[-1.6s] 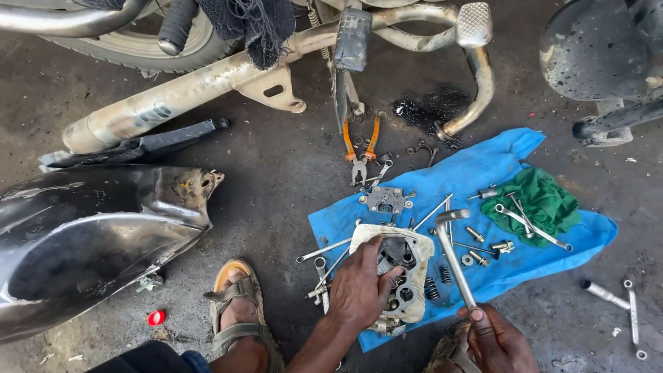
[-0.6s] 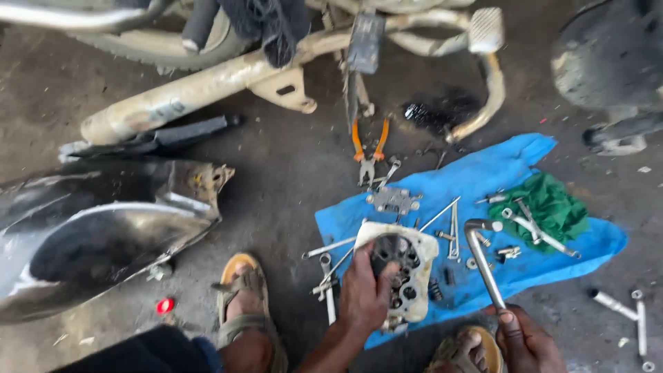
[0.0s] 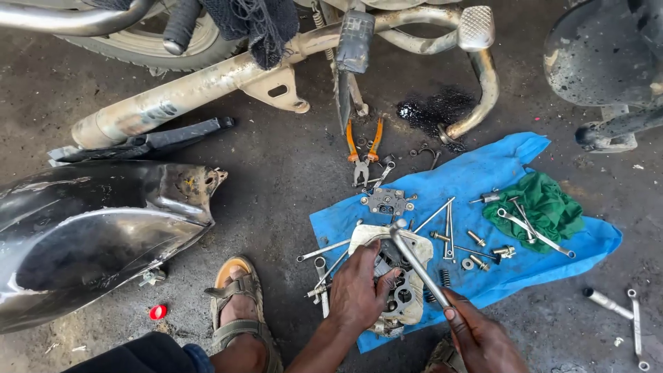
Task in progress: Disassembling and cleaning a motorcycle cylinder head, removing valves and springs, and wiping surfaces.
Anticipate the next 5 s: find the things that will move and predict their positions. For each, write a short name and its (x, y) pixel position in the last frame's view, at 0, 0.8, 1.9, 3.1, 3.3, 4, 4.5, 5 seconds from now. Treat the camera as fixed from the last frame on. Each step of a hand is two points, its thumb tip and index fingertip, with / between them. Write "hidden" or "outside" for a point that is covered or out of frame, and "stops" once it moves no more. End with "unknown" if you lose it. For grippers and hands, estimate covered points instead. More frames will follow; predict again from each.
L-shaped steel socket wrench: (420, 269) (514, 261) (506, 227) (512, 246) stops
aluminium cylinder head: (396, 280) (391, 265) (391, 265) (391, 265) (391, 265) (390, 273) (383, 294) (358, 263)
dark grey block tool: (386, 257) (358, 222) hidden (343, 233) stops
dark coil valve spring: (445, 278) (445, 278) (445, 278) (465, 282) (460, 290) hidden hidden (321, 266)
left hand: (396, 272)/(379, 242) (366, 239)/(352, 225) (372, 220)/(363, 215) (456, 290)/(459, 270) (460, 298)/(457, 283) (415, 253)/(406, 206) (388, 264)/(368, 235) (306, 250)/(332, 239)
right hand: (449, 311)/(443, 288) (517, 310)/(494, 318) (515, 255)/(524, 256) (477, 288)/(475, 279) (471, 294)/(476, 293) (399, 308)/(400, 308) (409, 314)/(405, 314) (464, 229)/(438, 231)

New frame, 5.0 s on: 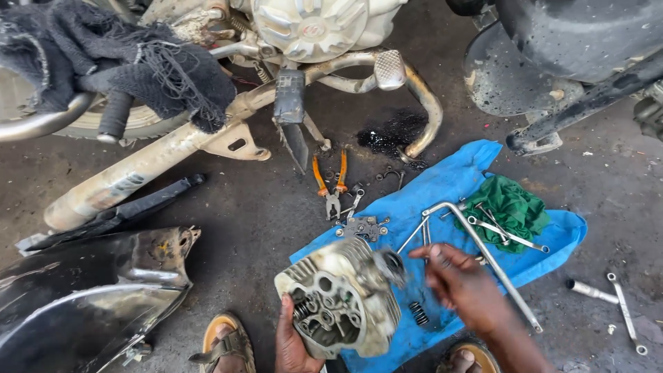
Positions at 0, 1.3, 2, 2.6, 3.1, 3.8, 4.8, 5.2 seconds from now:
aluminium cylinder head: (339, 299) (361, 331) (372, 303) (371, 304) (377, 300) (364, 301) stops
dark coil valve spring: (304, 309) hidden (364, 329) stops
dark coil valve spring: (418, 313) (418, 313) (418, 313) (422, 314) (445, 299) (399, 302) (356, 269) (364, 272)
left hand: (286, 295)/(313, 278) (333, 288)/(355, 291) (350, 252)/(349, 263) (347, 254)/(349, 266) (353, 264)/(340, 263) (413, 294)/(416, 298) (348, 262)/(365, 249) (349, 260)/(362, 261)
right hand: (432, 249)/(410, 254) (386, 321)/(402, 282) (397, 283)/(411, 254) (428, 304)/(427, 295) (443, 306)/(444, 290) (413, 309)/(407, 306) (396, 288)/(391, 271) (389, 297)/(384, 280)

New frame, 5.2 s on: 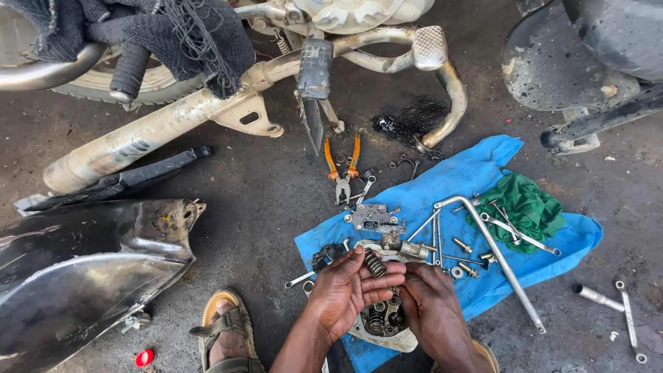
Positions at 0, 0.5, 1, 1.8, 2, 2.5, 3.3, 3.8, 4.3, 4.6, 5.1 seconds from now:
aluminium cylinder head: (384, 303) (384, 303) (384, 303) (384, 303) (384, 303) (384, 303) (391, 292) (394, 291) (395, 294) (399, 293) (403, 290)
dark coil valve spring: (374, 263) (379, 263) (399, 267) stops
round metal spring retainer: (457, 271) (457, 271) (457, 271) (457, 271) (457, 271) (457, 272) (415, 277) hidden hidden hidden hidden
left hand: (359, 250)/(371, 251) (365, 251)/(382, 247) (393, 283)/(396, 246) (316, 242)/(313, 245) (322, 248)/(303, 235) (355, 261)/(351, 226) (379, 274)/(382, 252) (393, 275)/(397, 262) (391, 272)/(396, 257) (399, 279)/(402, 263) (396, 275)/(396, 260)
right hand: (396, 290)/(391, 272) (407, 287)/(401, 271) (410, 274)/(401, 253) (405, 276)/(404, 270) (403, 281)/(399, 266) (464, 277)/(460, 265) (416, 282)/(418, 272) (400, 286)/(399, 272) (402, 285)/(398, 267) (468, 291)/(464, 279) (466, 283)/(464, 281)

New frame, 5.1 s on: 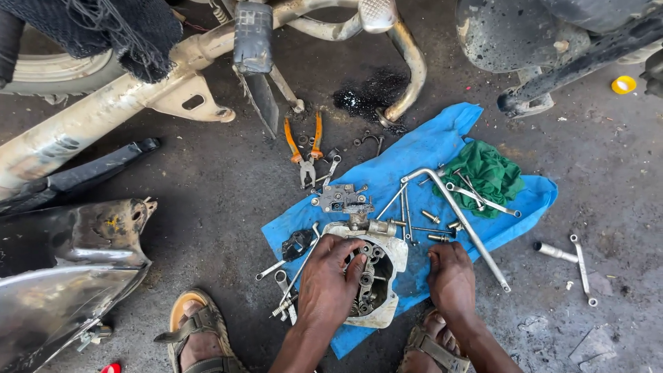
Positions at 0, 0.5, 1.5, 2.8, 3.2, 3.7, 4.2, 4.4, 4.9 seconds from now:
aluminium cylinder head: (369, 273) (369, 275) (343, 286) stops
left hand: (363, 257)/(362, 241) (364, 257)/(361, 238) (372, 259)/(376, 253) (377, 264)/(380, 268) (377, 272)/(381, 278) (373, 263)/(378, 270) (362, 262)/(360, 239) stops
right hand: (435, 254)/(432, 253) (419, 248)/(414, 249) (384, 261)/(380, 259) (386, 263)/(381, 263) (382, 272)/(377, 273) (380, 264)/(377, 265) (367, 249)/(365, 249) (371, 251)/(370, 256) (377, 252)/(370, 247)

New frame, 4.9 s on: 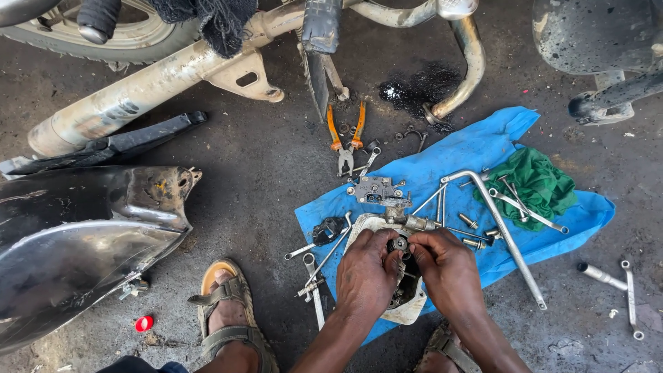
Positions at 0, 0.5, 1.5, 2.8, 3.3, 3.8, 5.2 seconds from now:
L-shaped steel socket wrench: (500, 224) (500, 224) (500, 224) (500, 224) (500, 224) (500, 224) (481, 235)
left hand: (398, 252)/(396, 232) (403, 255)/(398, 229) (401, 254)/(400, 232) (396, 254)/(399, 232) (400, 254)/(401, 233) (399, 254)/(400, 232) (339, 241)/(317, 218)
right hand: (415, 248)/(408, 242) (418, 257)/(412, 245) (409, 248)/(402, 243) (404, 255)/(409, 255) (404, 251)/(399, 240) (417, 265)/(407, 241) (477, 275)/(466, 285)

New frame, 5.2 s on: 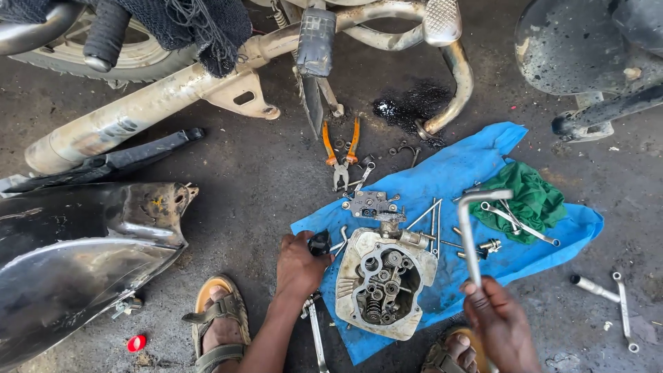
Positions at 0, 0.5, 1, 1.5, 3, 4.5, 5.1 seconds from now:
L-shaped steel socket wrench: (469, 249) (438, 253) (443, 271) (617, 298) (453, 249) (418, 279) (431, 270)
dark grey block tool: (319, 243) (386, 262) (393, 260) (388, 264) (391, 265) stops
left hand: (333, 255)/(311, 232) (392, 278)/(379, 238) (397, 277)/(384, 241) (397, 279)/(382, 247) (396, 281)/(380, 245) (403, 280)/(384, 251) (401, 283)/(384, 253)
right hand: (468, 287)/(458, 298) (447, 293)/(437, 299) (463, 306)/(442, 320) (604, 284)/(586, 298) (423, 283)/(439, 285) (436, 319)/(421, 323) (459, 308)/(451, 270)

